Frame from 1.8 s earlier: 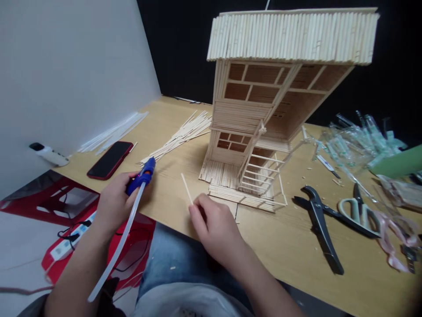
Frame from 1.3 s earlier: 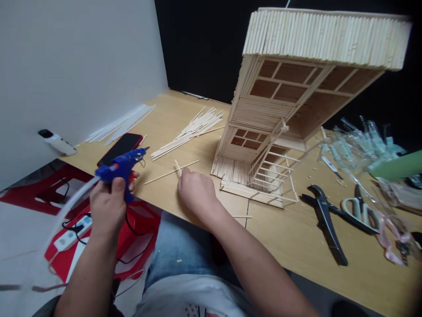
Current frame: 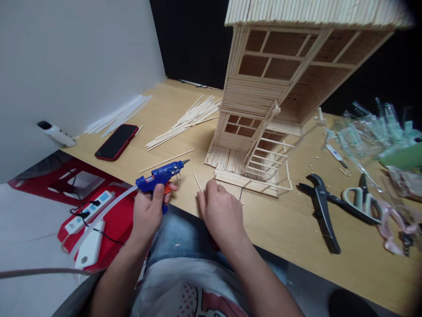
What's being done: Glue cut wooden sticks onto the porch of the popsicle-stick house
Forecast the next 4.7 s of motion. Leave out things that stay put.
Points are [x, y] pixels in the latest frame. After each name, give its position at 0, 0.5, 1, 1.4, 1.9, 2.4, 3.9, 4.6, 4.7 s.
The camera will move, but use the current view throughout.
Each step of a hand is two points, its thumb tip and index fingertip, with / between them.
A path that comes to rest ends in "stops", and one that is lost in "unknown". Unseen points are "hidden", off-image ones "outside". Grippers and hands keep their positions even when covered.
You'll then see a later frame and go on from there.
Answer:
blue hot glue gun: [162, 176] [178, 186] [183, 191] [184, 192] [183, 188] [188, 192] [191, 193] [177, 172] [179, 171]
short cut wooden stick: [198, 183] hidden hidden hidden [209, 193] stops
left hand: [163, 182]/[174, 189] [181, 195]/[183, 203] [187, 201]/[186, 202] [188, 203]/[187, 207] [182, 196]/[195, 203] [189, 204]/[193, 209] [193, 206]/[190, 218] [181, 178]/[176, 173] [182, 178]/[176, 172]
right hand: [202, 193]/[205, 192] [196, 184]/[192, 185] [204, 186]/[198, 188] [204, 189]/[198, 191] [210, 194]/[210, 194] [214, 188]/[206, 188] [210, 192]/[204, 191] [219, 196]/[217, 198] [223, 194]/[222, 199]

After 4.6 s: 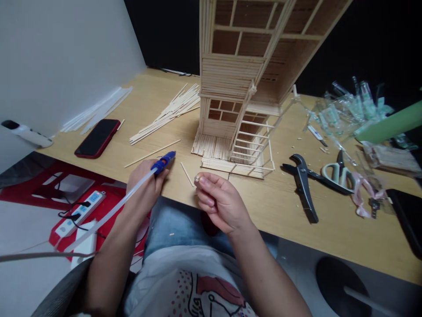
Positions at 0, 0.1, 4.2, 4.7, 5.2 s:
blue hot glue gun: [163, 164] [164, 163] [125, 153] [119, 162] [152, 162]
left hand: [167, 169]/[162, 165] [167, 169]/[163, 164] [135, 160]/[139, 161] [130, 169]/[132, 171] [159, 170]/[165, 172]

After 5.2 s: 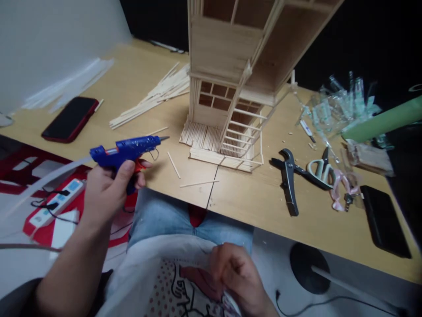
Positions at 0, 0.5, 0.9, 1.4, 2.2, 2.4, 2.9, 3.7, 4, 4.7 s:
blue hot glue gun: [128, 151] [151, 122] [158, 114] [161, 114] [161, 114] [161, 114] [161, 113] [156, 125] [156, 126] [149, 133]
left hand: [136, 160]/[145, 163] [157, 127]/[154, 147] [165, 117]/[164, 133] [167, 119]/[163, 136] [168, 119]/[163, 137] [168, 119]/[163, 137] [168, 119]/[163, 137] [163, 130]/[155, 147] [164, 130]/[154, 148] [155, 139]/[145, 157]

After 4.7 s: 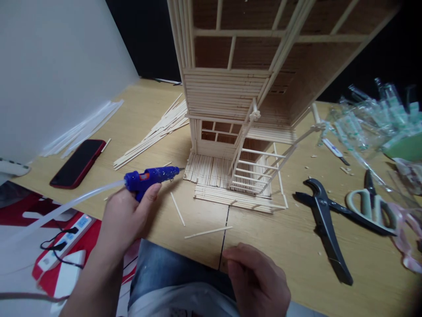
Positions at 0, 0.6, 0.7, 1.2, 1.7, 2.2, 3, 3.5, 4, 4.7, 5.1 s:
blue hot glue gun: [151, 178] [151, 183] [151, 183] [110, 177] [134, 174] [134, 178] stops
short cut wooden stick: [177, 209] [177, 209] [177, 209] [177, 209] [177, 209] [177, 209] [177, 209] [184, 208] [176, 166] [184, 162] [184, 163]
short cut wooden stick: [208, 232] [208, 232] [208, 232] [208, 232] [206, 238] [180, 228] [189, 211] [215, 226] [216, 230] [215, 234] [214, 234]
left hand: [156, 185]/[147, 203] [158, 190]/[142, 213] [157, 190]/[142, 213] [124, 183]/[117, 185] [136, 180]/[129, 161] [130, 186]/[126, 165] [190, 210]/[190, 207] [181, 207]/[179, 210] [184, 161]/[176, 155] [191, 157]/[185, 151] [194, 157]/[185, 152]
right hand: [235, 257]/[227, 261] [234, 256]/[226, 260] [234, 256]/[226, 260] [227, 244]/[221, 239] [224, 244]/[211, 245] [187, 252]/[195, 239] [183, 237]/[183, 240] [220, 255]/[221, 271] [224, 257]/[225, 271] stops

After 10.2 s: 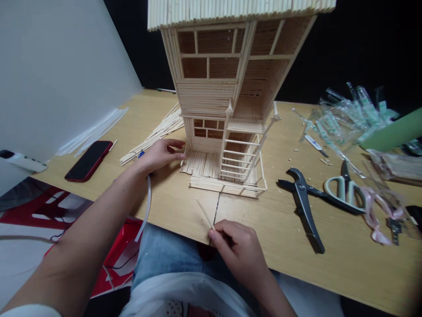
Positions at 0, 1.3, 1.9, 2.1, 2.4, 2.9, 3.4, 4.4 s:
short cut wooden stick: [206, 216] [207, 214] [207, 215] [207, 214] [208, 213] [196, 211] [182, 216] [190, 210]
left hand: [188, 157]/[186, 146] [188, 160]/[186, 146] [187, 159]/[186, 145] [188, 159]/[187, 145] [174, 149]/[173, 139] [186, 218]/[189, 215] [183, 214]/[185, 223] [190, 216]/[190, 221]
right hand: [212, 230]/[213, 244] [211, 230]/[213, 243] [211, 230]/[213, 244] [212, 230]/[212, 242] [212, 230]/[212, 242] [202, 227]/[199, 235] [193, 233]/[188, 236] [205, 219]/[205, 222]

